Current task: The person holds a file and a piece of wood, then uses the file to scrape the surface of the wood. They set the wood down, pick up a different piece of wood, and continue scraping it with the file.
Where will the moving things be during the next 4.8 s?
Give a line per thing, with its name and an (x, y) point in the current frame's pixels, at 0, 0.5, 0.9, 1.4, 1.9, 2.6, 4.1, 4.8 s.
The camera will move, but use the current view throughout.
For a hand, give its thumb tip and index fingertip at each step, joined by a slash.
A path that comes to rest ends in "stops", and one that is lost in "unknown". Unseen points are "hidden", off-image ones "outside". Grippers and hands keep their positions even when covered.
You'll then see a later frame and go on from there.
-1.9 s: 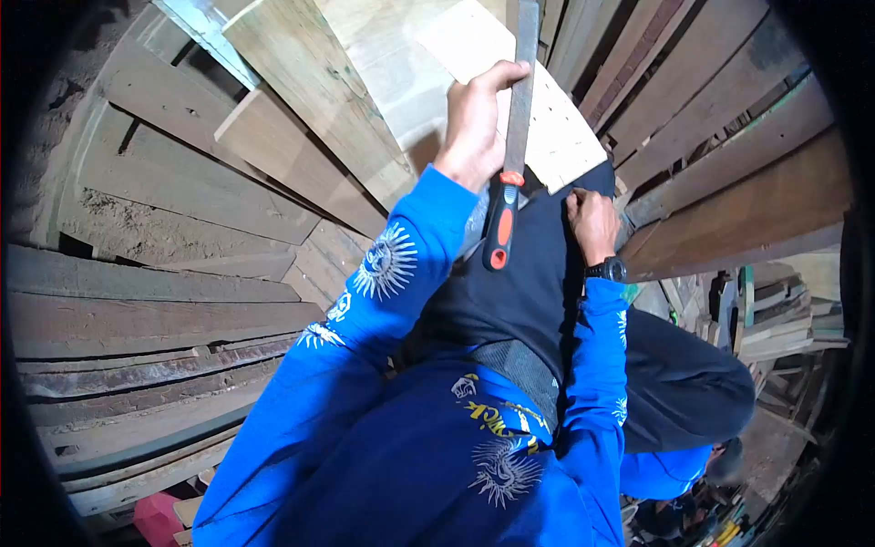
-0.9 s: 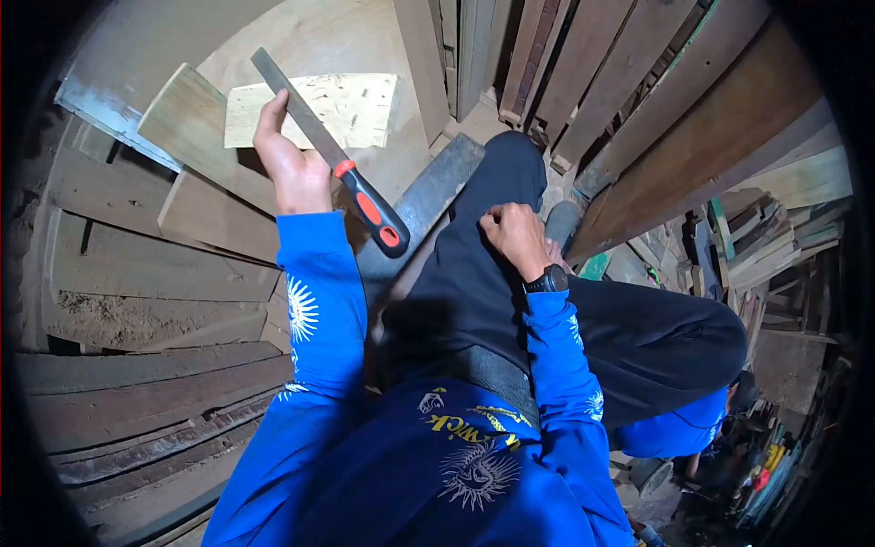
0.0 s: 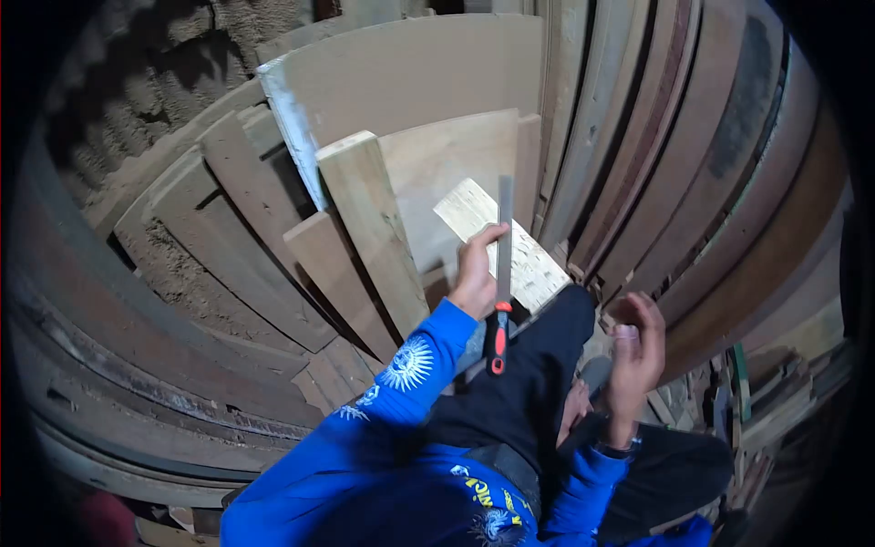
metal file with black and orange handle: (503, 276) (500, 273) (505, 278) (488, 272) (489, 275) (482, 273) (471, 268) (496, 277)
left hand: (501, 222)/(505, 225) (501, 220)/(506, 221) (506, 223)/(511, 222) (491, 213)/(497, 213) (497, 216)/(502, 216) (493, 215)/(497, 214) (483, 212)/(489, 210) (502, 220)/(507, 219)
right hand: (630, 322)/(636, 294) (213, 460)/(207, 421) (549, 348)/(552, 338) (729, 375)/(754, 367) (483, 376)/(482, 367) (536, 349)/(541, 337) (561, 338)/(565, 337) (589, 350)/(591, 349)

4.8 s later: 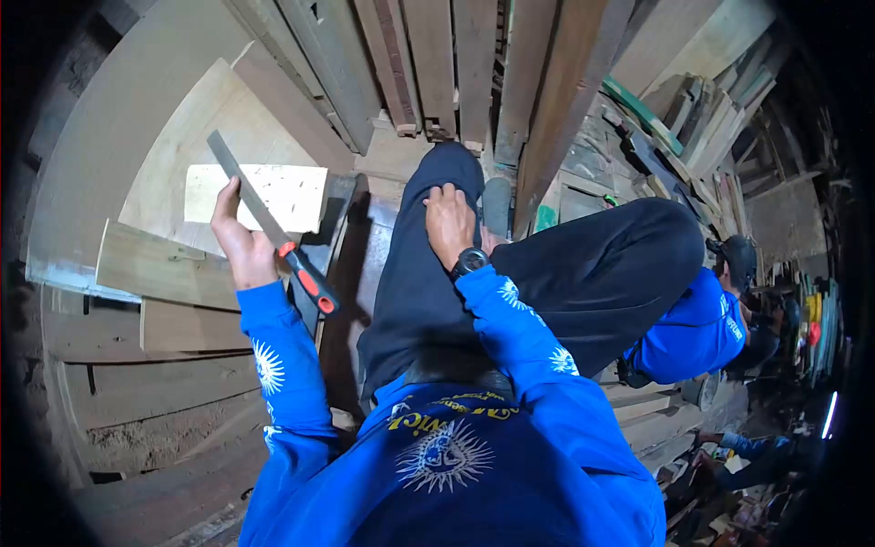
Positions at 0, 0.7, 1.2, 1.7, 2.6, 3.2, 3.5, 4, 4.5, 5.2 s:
metal file with black and orange handle: (271, 224) (272, 226) (272, 224) (270, 224) (284, 223) (316, 221) (312, 220) (314, 214) (316, 216) (300, 220)
small pale carved wood piece: (257, 196) (259, 197) (252, 198) (247, 200) (259, 197) (294, 191) (289, 193) (277, 187) (296, 185) (289, 189)
left hand: (230, 176)/(238, 169) (232, 176)/(240, 169) (231, 174)/(240, 170) (229, 178)/(238, 174) (238, 175)/(250, 171) (276, 168)/(291, 163) (272, 171)/(287, 164) (279, 164)/(296, 158) (280, 162)/(294, 158) (269, 165)/(275, 162)
right hand: (436, 199)/(438, 197) (444, 240)/(446, 233) (439, 209)/(440, 196) (427, 204)/(436, 203) (435, 230)/(431, 206) (443, 238)/(434, 226) (448, 210)/(433, 191) (173, 268)/(204, 224) (224, 298)/(272, 332) (515, 218)/(444, 211)

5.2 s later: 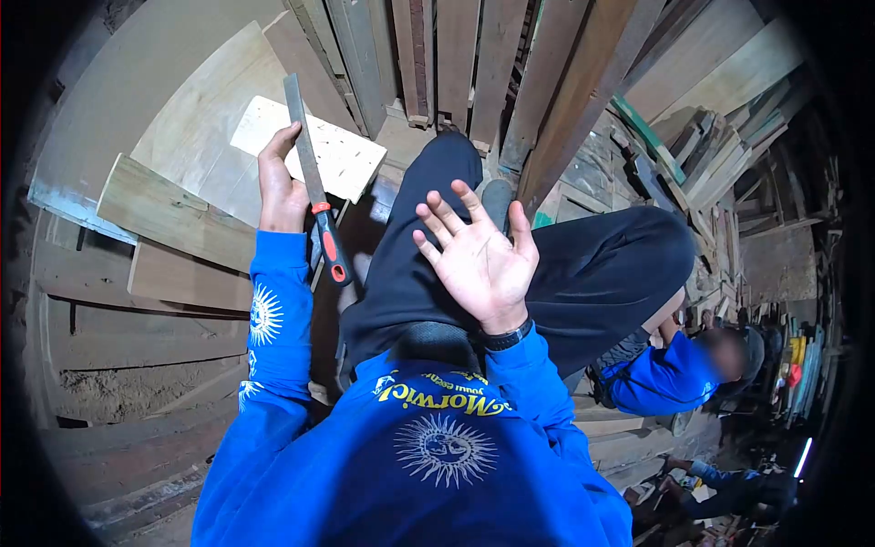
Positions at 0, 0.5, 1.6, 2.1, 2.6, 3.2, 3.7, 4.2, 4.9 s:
right hand: (522, 197)/(458, 181) (514, 192)/(456, 172) (416, 239)/(422, 224) (410, 203)/(417, 166) (414, 232)/(414, 218) (409, 212)/(416, 177) (417, 247)/(411, 220) (418, 221)/(413, 187) (421, 240)/(422, 219)

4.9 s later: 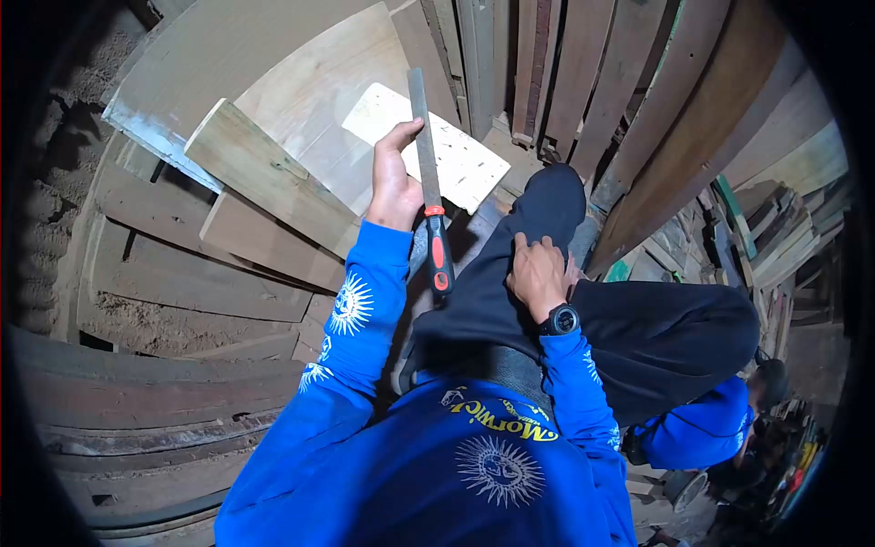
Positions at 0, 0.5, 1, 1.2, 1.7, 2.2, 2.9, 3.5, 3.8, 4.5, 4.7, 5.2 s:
small pale carved wood piece: (425, 146) (426, 147) (424, 147) (422, 147) (427, 150) (429, 156) (433, 160) (416, 143) (407, 141) (411, 138) (410, 141) (419, 142)
right hand: (519, 266)/(525, 246) (507, 247)/(521, 209) (514, 248)/(527, 218) (515, 241)/(533, 208) (512, 255)/(523, 223) (508, 232)/(532, 202) (528, 241)/(542, 223) (532, 201)/(535, 191) (481, 221)/(472, 232) outside outside outside

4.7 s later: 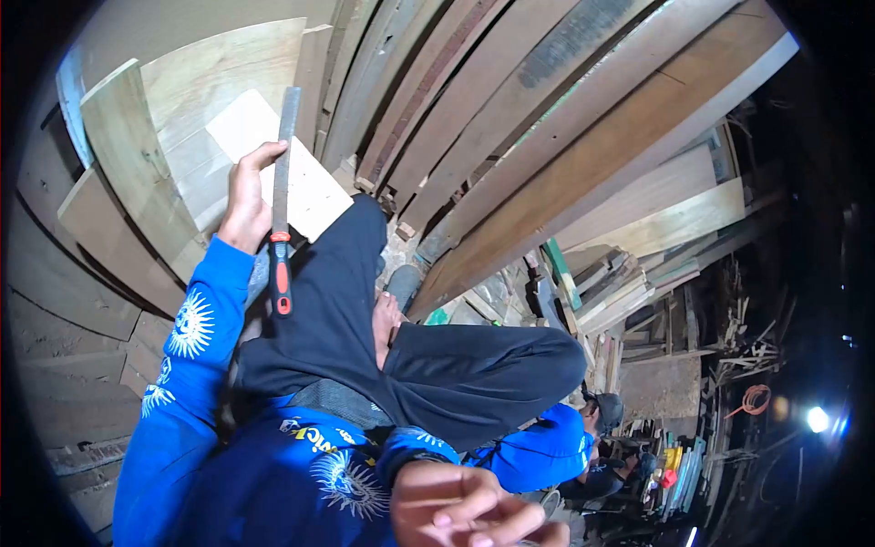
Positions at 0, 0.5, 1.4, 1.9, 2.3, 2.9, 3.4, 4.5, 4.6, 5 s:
metal file with black and orange handle: (280, 202) (281, 205) (287, 205) (446, 257) (354, 246) (325, 252) (324, 250) (337, 241) (341, 242) (345, 242)
small pale carved wood piece: (278, 165) (285, 168) (284, 166) (290, 156) (271, 154) (288, 159) (299, 153) (319, 171) (312, 170) (291, 160)
left hand: (280, 139)/(287, 143) (282, 139)/(289, 144) (289, 143)/(298, 146) (287, 125)/(304, 126) (270, 135)/(278, 118) (305, 161)/(299, 142) (321, 159)/(315, 146) (336, 171)/(332, 163) (331, 168)/(327, 160) (307, 150)/(299, 141)
right hand: outside outside (274, 279)/(278, 261) (422, 348)/(412, 345) (338, 299)/(345, 305) (319, 306)/(327, 313) (315, 310)/(325, 319) (332, 301)/(337, 304) (335, 302)/(338, 303) (337, 299)/(342, 298)

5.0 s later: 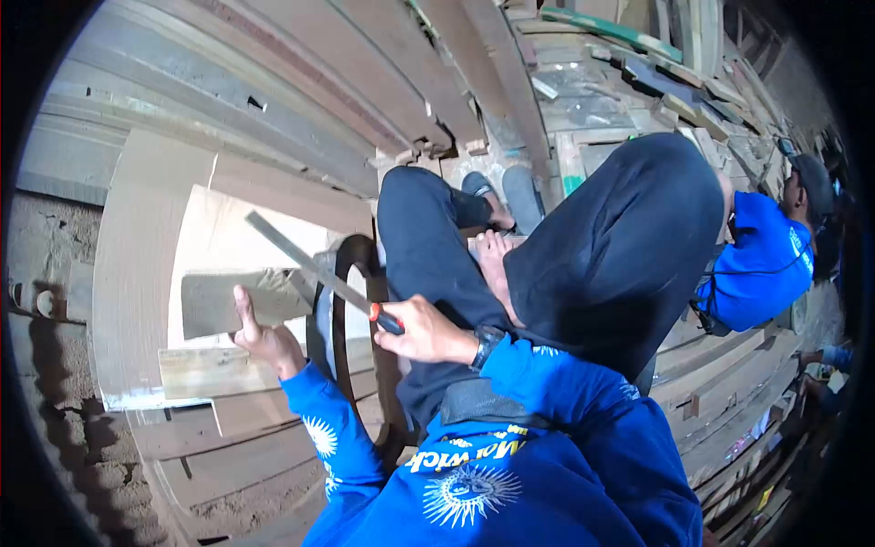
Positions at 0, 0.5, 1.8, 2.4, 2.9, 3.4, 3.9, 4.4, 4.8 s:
metal file with black and orange handle: (340, 287) (342, 274) (332, 291) (339, 282) (339, 284) (343, 274) (333, 296) (323, 298) (275, 296)
left hand: (236, 291)/(239, 280) (223, 293)/(233, 279) (219, 297)/(224, 281) (218, 295)/(226, 277) (219, 295)/(226, 276) (221, 295)/(227, 277) (221, 294)/(222, 283) (247, 279)/(242, 276) (232, 293)/(231, 289)
right hand: (379, 332)/(388, 323) (380, 326)/(395, 318) (372, 332)/(375, 319) (376, 324)/(384, 313) (379, 325)/(381, 313) (377, 321)/(379, 306) (370, 340)/(378, 329) (352, 346)/(373, 341) (315, 342)/(336, 341)

